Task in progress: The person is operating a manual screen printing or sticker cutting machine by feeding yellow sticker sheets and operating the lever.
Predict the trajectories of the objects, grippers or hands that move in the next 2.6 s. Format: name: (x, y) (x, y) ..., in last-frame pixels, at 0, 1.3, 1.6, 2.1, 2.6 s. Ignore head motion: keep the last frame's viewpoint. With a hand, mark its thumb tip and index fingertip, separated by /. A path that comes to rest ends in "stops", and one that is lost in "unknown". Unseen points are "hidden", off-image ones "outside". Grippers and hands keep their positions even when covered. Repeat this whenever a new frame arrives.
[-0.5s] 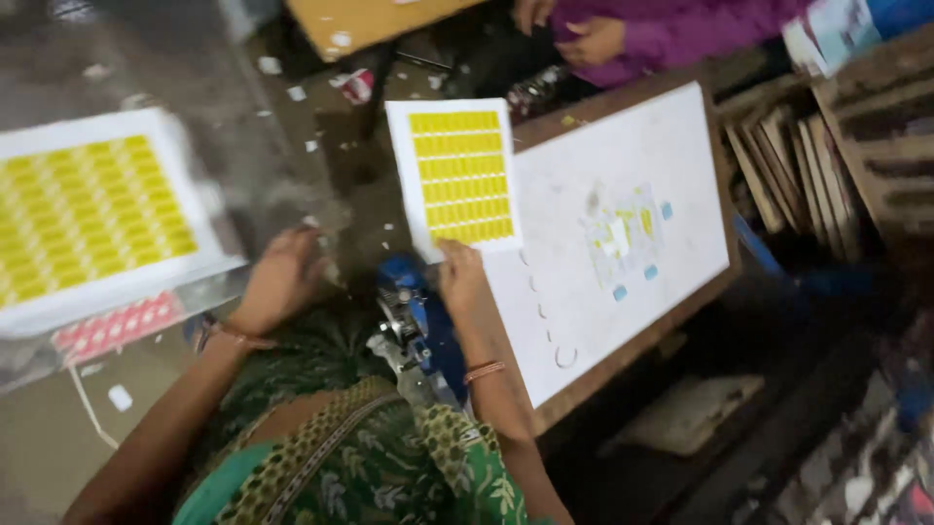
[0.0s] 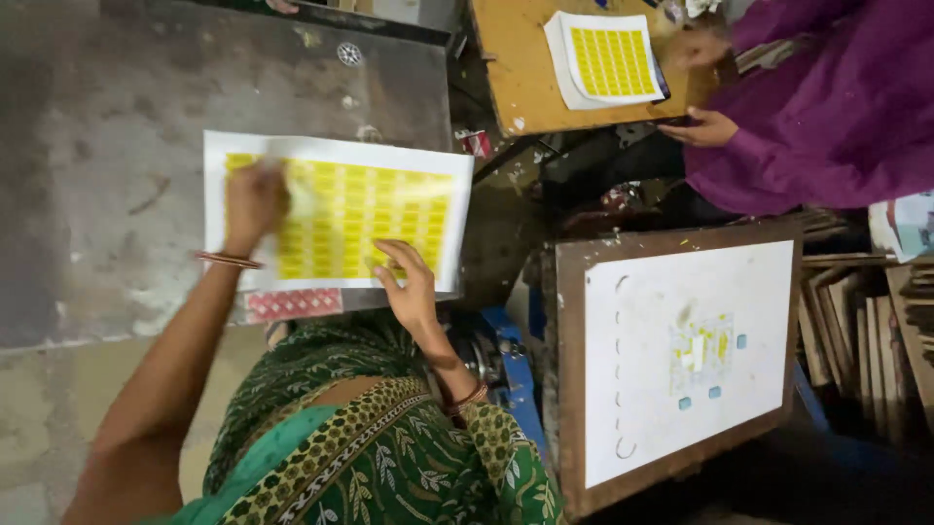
left hand: (286, 169)/(278, 187) (267, 156)/(252, 142) (262, 156)/(251, 140) (249, 157)/(223, 131) (237, 194)/(224, 200)
right hand: (374, 269)/(376, 241) (388, 237)/(421, 218) (374, 222)/(409, 214) (385, 225)/(414, 217) (391, 218)/(399, 217)

